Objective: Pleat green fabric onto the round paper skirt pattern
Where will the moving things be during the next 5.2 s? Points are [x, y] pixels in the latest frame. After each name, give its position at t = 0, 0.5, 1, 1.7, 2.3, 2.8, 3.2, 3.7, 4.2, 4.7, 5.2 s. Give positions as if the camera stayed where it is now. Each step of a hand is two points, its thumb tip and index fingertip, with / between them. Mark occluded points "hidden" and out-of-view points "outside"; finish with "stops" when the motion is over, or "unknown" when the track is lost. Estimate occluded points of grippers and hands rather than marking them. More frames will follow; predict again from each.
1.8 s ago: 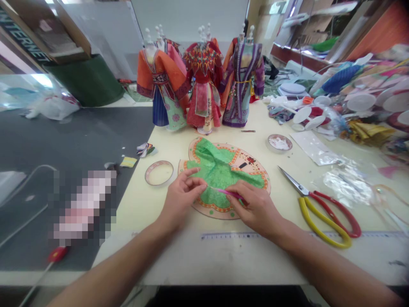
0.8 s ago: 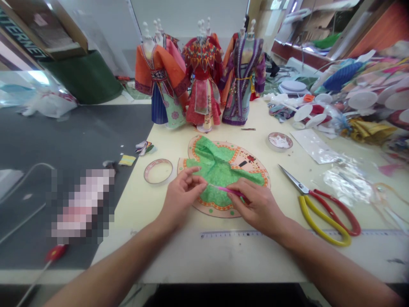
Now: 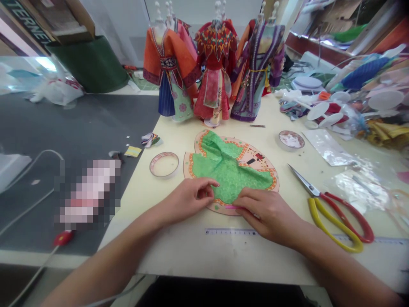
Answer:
pink craft knife: [235, 207] [233, 206] [232, 206] [232, 206] [232, 207] [231, 207] [233, 206] [234, 202] [240, 189] [243, 191] [239, 199]
left hand: [212, 198]/[222, 190] [213, 200]/[223, 192] [213, 201]/[224, 193] [213, 200]/[226, 193] [205, 224]/[217, 217] [207, 226]/[215, 221] [208, 227]/[214, 222] [206, 224]/[216, 218] [206, 208]/[216, 198] [225, 194]/[226, 194] [225, 198]/[225, 203]
right hand: [240, 209]/[236, 211] [237, 209]/[235, 211] [237, 208]/[235, 211] [236, 208]/[237, 212] [235, 208]/[236, 212] [236, 207]/[237, 212] [239, 206]/[237, 210] [240, 204]/[237, 206] [244, 193]/[240, 193] [237, 195]/[232, 192] [234, 200]/[227, 200]

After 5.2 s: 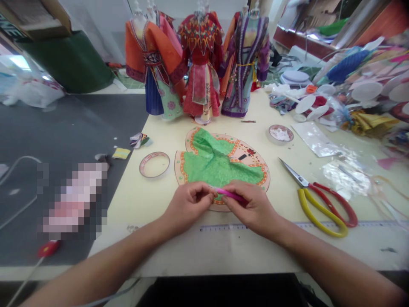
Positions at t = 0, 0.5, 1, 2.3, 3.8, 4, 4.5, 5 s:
pink craft knife: [230, 194] [227, 197] [228, 196] [229, 190] [230, 186] [231, 185] [225, 185] [230, 191]
left hand: [216, 195]/[217, 200] [215, 196]/[218, 202] [219, 196]/[222, 200] [215, 198]/[217, 202] [209, 190]/[211, 193] [209, 190]/[211, 194] [205, 183]/[204, 183] [204, 181]/[203, 183]
right hand: [225, 197]/[218, 197] [225, 200]/[218, 200] [226, 198]/[218, 195] [221, 202]/[228, 207] [221, 192]/[213, 190] [221, 192]/[215, 191] [226, 189]/[228, 192] [226, 193]/[225, 192]

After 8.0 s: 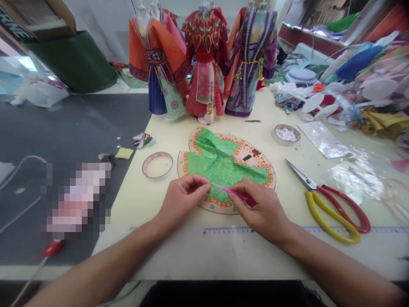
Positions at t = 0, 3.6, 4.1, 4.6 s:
right hand: [232, 195]/[231, 196] [235, 190]/[236, 185] [233, 190]/[234, 186] [232, 194]/[232, 189]

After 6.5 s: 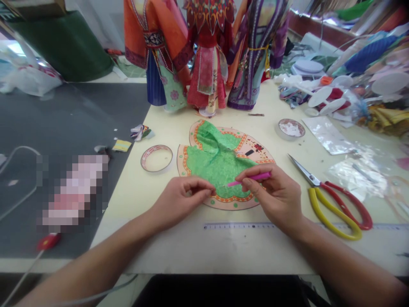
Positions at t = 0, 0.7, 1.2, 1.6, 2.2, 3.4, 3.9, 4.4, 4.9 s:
pink craft knife: [248, 180] [249, 181] [249, 180] [249, 180] [254, 180] [239, 204] [240, 205] [239, 204] [235, 208]
left hand: [211, 191]/[216, 192] [204, 189]/[208, 195] [202, 192]/[207, 197] [209, 185]/[212, 187] [209, 182]/[214, 179] [218, 199]/[233, 191] [219, 197]/[233, 193] [226, 202]/[228, 199] [219, 204]/[220, 210]
right hand: [245, 181]/[245, 175] [247, 183]/[247, 175] [246, 183]/[246, 176] [248, 182]/[247, 175] [253, 182]/[253, 175] [237, 195]/[226, 194] [234, 198]/[229, 198] [232, 200]/[229, 201] [230, 204]/[228, 206]

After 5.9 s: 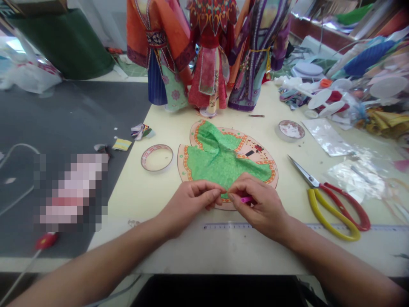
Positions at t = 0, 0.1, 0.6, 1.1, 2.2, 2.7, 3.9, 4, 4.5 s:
pink craft knife: [245, 200] [244, 200] [246, 203] [246, 201] [246, 205] [244, 208] [273, 192] [268, 193] [260, 204]
left hand: [222, 191]/[226, 194] [223, 193]/[227, 193] [222, 194]/[224, 201] [223, 194]/[223, 202] [223, 193]/[222, 195] [222, 190]/[220, 193] stops
right hand: [234, 196]/[230, 198] [232, 197]/[228, 198] [234, 199]/[223, 196] [232, 198]/[222, 193] [235, 201]/[221, 195] [234, 204]/[218, 191] [272, 191]/[253, 194] [256, 192]/[249, 199] [248, 206]/[241, 206]

